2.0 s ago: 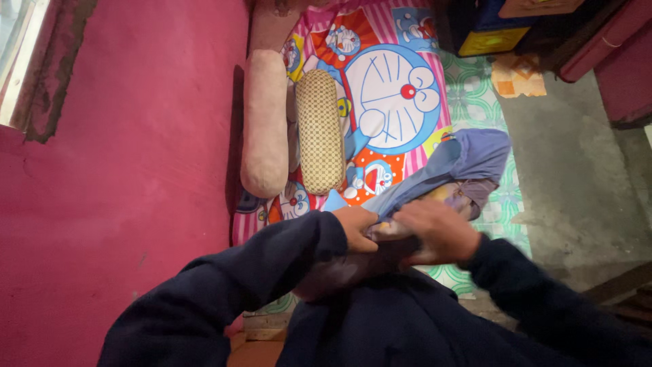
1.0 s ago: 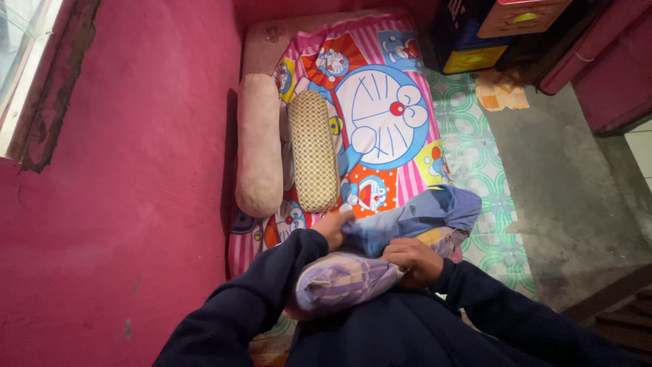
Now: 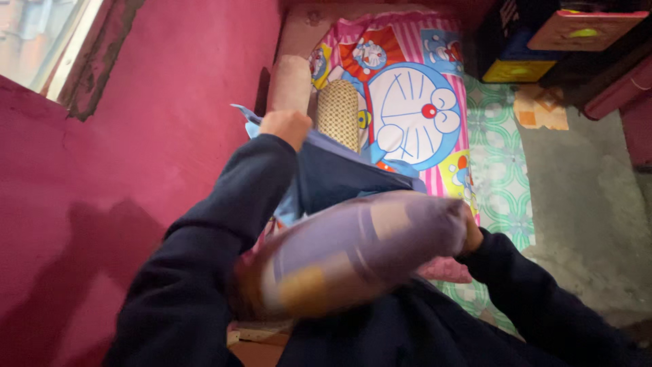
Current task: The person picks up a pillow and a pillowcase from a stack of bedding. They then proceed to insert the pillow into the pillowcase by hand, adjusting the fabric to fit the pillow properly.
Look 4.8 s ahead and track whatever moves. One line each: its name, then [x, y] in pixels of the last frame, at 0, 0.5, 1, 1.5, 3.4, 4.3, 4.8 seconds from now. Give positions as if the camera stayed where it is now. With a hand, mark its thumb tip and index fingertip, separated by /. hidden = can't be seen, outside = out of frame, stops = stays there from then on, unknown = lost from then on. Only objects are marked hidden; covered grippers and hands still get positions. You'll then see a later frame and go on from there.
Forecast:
purple and yellow checked pillow: [351, 255] [360, 254] [370, 252] [427, 217] [368, 148] [377, 181] [399, 192]
blue pillowcase: [331, 168] [335, 132] [361, 116] [334, 146] outside [352, 115] [386, 127]
left hand: [299, 127]/[302, 125] [294, 66]/[292, 58] [347, 68]/[342, 51] [301, 77]/[302, 65] outside [351, 148]/[359, 140] [368, 177]/[372, 174]
right hand: [422, 233]/[416, 215] [427, 229]/[420, 220] [435, 263]/[418, 239] [490, 159]/[495, 134] [433, 102]/[508, 11] [449, 136]/[448, 126] [482, 138]/[483, 127]

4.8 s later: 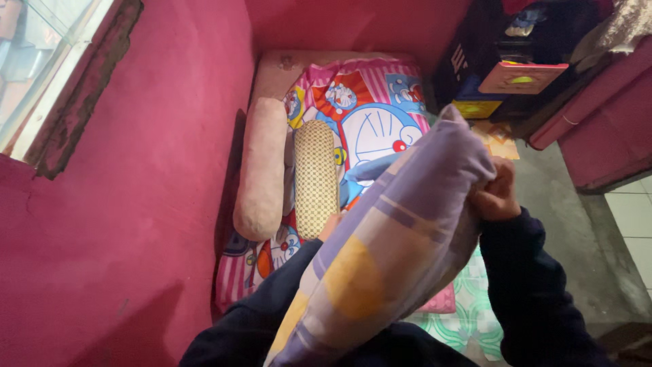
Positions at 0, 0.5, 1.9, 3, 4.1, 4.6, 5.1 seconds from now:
purple and yellow checked pillow: [392, 240] [408, 229] [365, 239] [372, 238] [363, 251] [359, 239] [358, 223]
blue pillowcase: [369, 171] [355, 160] [359, 135] [354, 159] [390, 167] [388, 169] [387, 155]
left hand: [354, 220]/[358, 216] [340, 124]/[329, 99] [339, 105]/[342, 116] [353, 114]/[349, 110] [353, 184]/[373, 167] [371, 201]/[385, 184] [315, 171]/[327, 147]
right hand: [466, 187]/[465, 176] [486, 197]/[484, 197] [422, 208]/[418, 165] [430, 208]/[421, 193] [382, 212]/[377, 198] [393, 211]/[390, 201] [403, 201]/[402, 199]

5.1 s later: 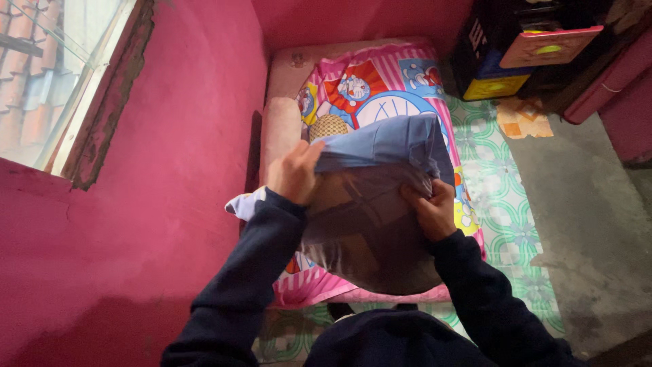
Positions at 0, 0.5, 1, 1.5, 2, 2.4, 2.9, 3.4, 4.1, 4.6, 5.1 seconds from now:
purple and yellow checked pillow: [362, 214] [353, 217] [361, 223] [375, 213] [383, 216] [392, 214] [373, 207] [337, 187] [336, 198] [352, 179] [365, 194]
blue pillowcase: [382, 145] [384, 147] [383, 154] [380, 147] [386, 144] [394, 143] [371, 157] [328, 131] [360, 150] [354, 117] [373, 131]
left hand: [313, 166]/[322, 142] [300, 154]/[311, 149] [294, 167]/[302, 164] [285, 179]/[288, 174] [286, 177]/[286, 170] [330, 193]/[322, 176] [357, 191]/[367, 178] [329, 166]/[337, 154] [323, 168]/[324, 157] [330, 169]/[330, 165] [329, 181]/[326, 186]
right hand: [406, 190]/[405, 187] [411, 196]/[413, 200] [437, 204]/[432, 201] [443, 191]/[441, 184] [460, 188]/[457, 184] [456, 185]/[456, 180] [408, 168]/[428, 142] [358, 144]/[353, 130] [368, 191]/[366, 184] [409, 121]/[413, 107] [450, 107]/[454, 95]

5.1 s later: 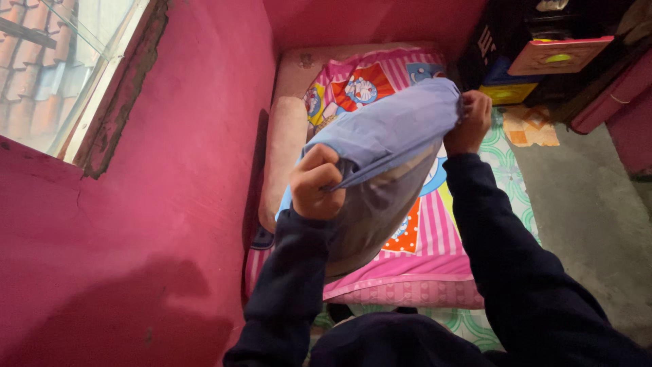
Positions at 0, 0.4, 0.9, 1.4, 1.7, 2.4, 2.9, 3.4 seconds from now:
purple and yellow checked pillow: [372, 194] [363, 206] [343, 199] [374, 203] [376, 205] [389, 205] [383, 196] [357, 208]
blue pillowcase: [382, 131] [373, 142] [367, 155] [408, 146] [407, 150] [423, 146] [413, 146] [342, 164]
left hand: [338, 178]/[334, 182] [314, 157]/[310, 158] [321, 173]/[316, 173] [351, 160]/[342, 165] [342, 176]/[343, 169] [352, 176]/[359, 153] [365, 167]/[360, 147] [362, 171]/[374, 149]
right hand: [460, 110]/[464, 99] [416, 173]/[443, 151] [395, 215]/[428, 158] [377, 167]/[370, 152] [392, 177]/[381, 160] [403, 168]/[393, 150] [388, 155]/[382, 127] [384, 144]/[377, 129]

